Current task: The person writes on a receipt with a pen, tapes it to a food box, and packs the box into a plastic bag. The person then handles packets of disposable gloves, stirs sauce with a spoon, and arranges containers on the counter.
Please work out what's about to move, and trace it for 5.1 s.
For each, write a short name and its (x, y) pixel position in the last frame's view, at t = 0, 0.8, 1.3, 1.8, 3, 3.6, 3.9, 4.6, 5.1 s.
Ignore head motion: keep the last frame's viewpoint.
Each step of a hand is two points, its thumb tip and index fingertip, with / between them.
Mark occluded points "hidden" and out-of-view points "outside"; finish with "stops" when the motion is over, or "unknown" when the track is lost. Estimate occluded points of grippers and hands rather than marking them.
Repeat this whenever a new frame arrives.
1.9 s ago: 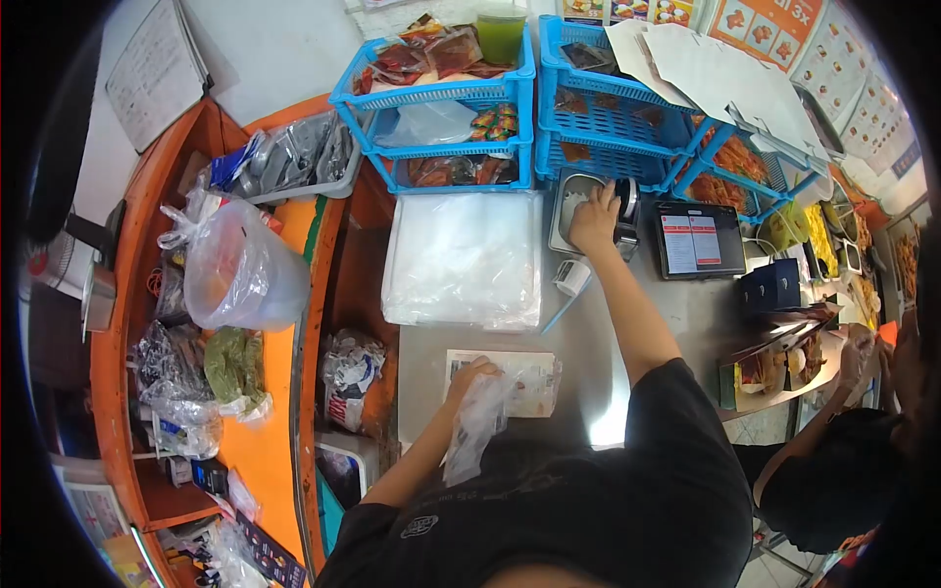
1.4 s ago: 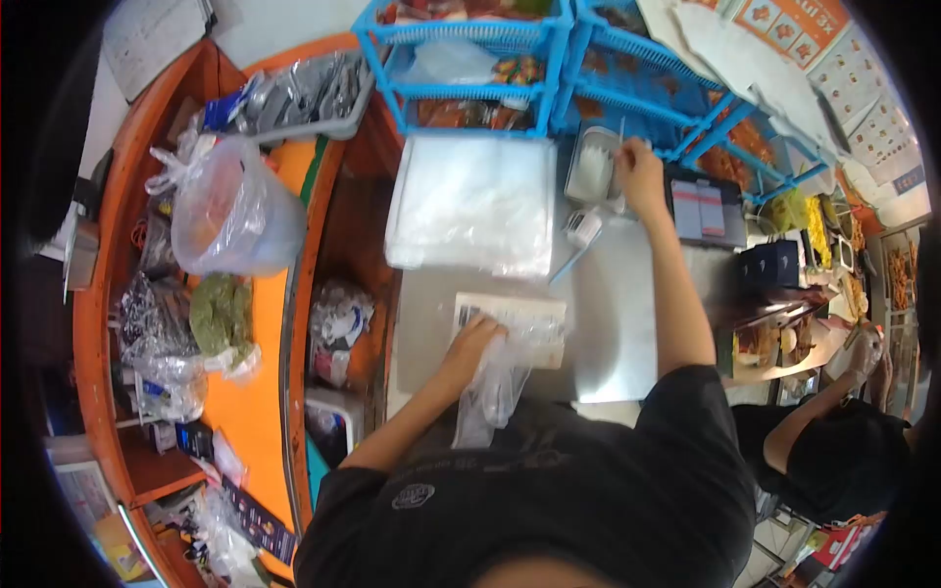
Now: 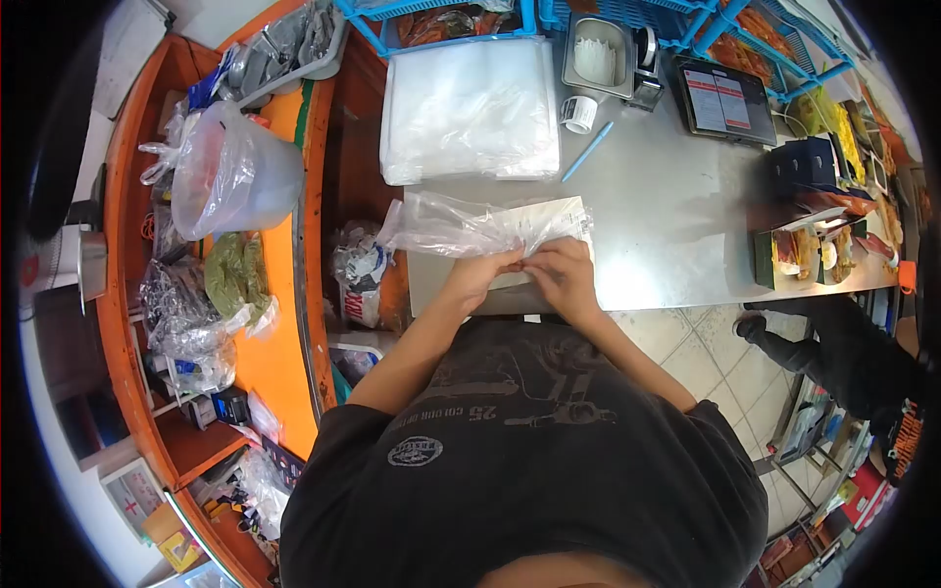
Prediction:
food box in clear plastic bag: (529, 238) (525, 240) (526, 240) (531, 240) (404, 240) (171, 261) (182, 239) hidden hidden
left hand: (522, 249)/(523, 245) (506, 264)/(507, 254) (522, 246)/(524, 259) (533, 273)/(531, 260) (352, 275)/(349, 247) (165, 283)/(174, 296) (177, 240)/(194, 261) (139, 284)/(141, 252) (439, 135)/(459, 131)
right hand: (536, 269)/(533, 264) (535, 255)/(535, 255) (557, 249)/(559, 250) (565, 256)/(560, 249) (394, 243)/(394, 222) (258, 278)/(244, 271) (288, 271)/(282, 261) (449, 227)/(461, 220) (818, 287)/(816, 303)

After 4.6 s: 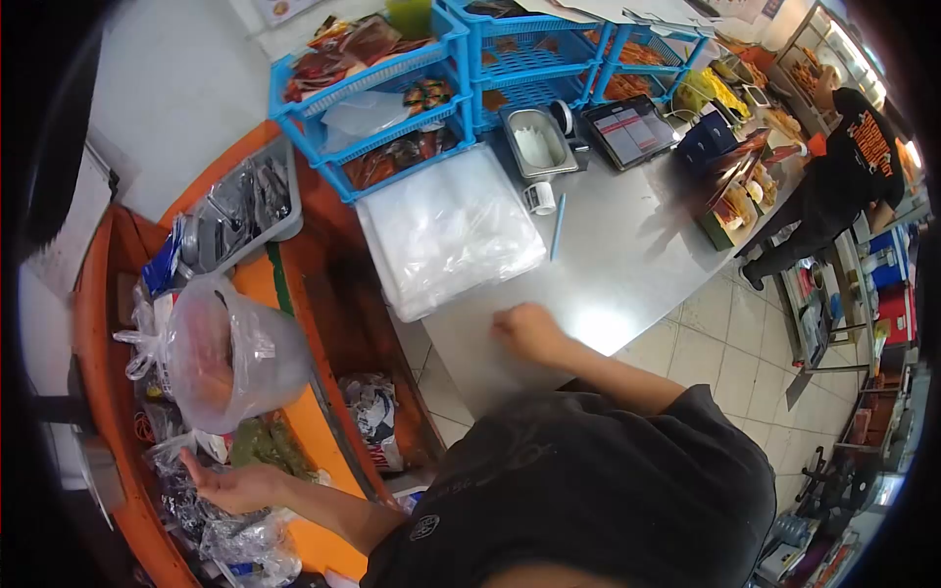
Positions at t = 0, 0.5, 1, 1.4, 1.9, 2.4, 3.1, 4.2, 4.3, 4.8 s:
long paper receipt: (540, 198) (540, 198) (542, 193) (605, 255) (537, 302) (390, 477) (272, 559) outside outside (244, 554)
open yellow box of food: (731, 215) (734, 210) (697, 221) (686, 234) (686, 234) hidden hidden hidden hidden hidden
left hand: (197, 494)/(181, 456) (489, 254)/(495, 247) (549, 200)/(527, 198) (620, 274)/(607, 255) (527, 315)/(523, 289) (353, 475)/(352, 444) (244, 581)/(243, 576) outside outside (237, 556)/(242, 540)
right hand: (494, 334)/(499, 324) (760, 219)/(765, 230) (716, 241)/(712, 243) (639, 261)/(636, 234) (546, 293)/(551, 298) (375, 485)/(356, 473) (281, 543)/(281, 538) (256, 508)/(253, 514) (245, 479)/(241, 483) (254, 431)/(253, 431)

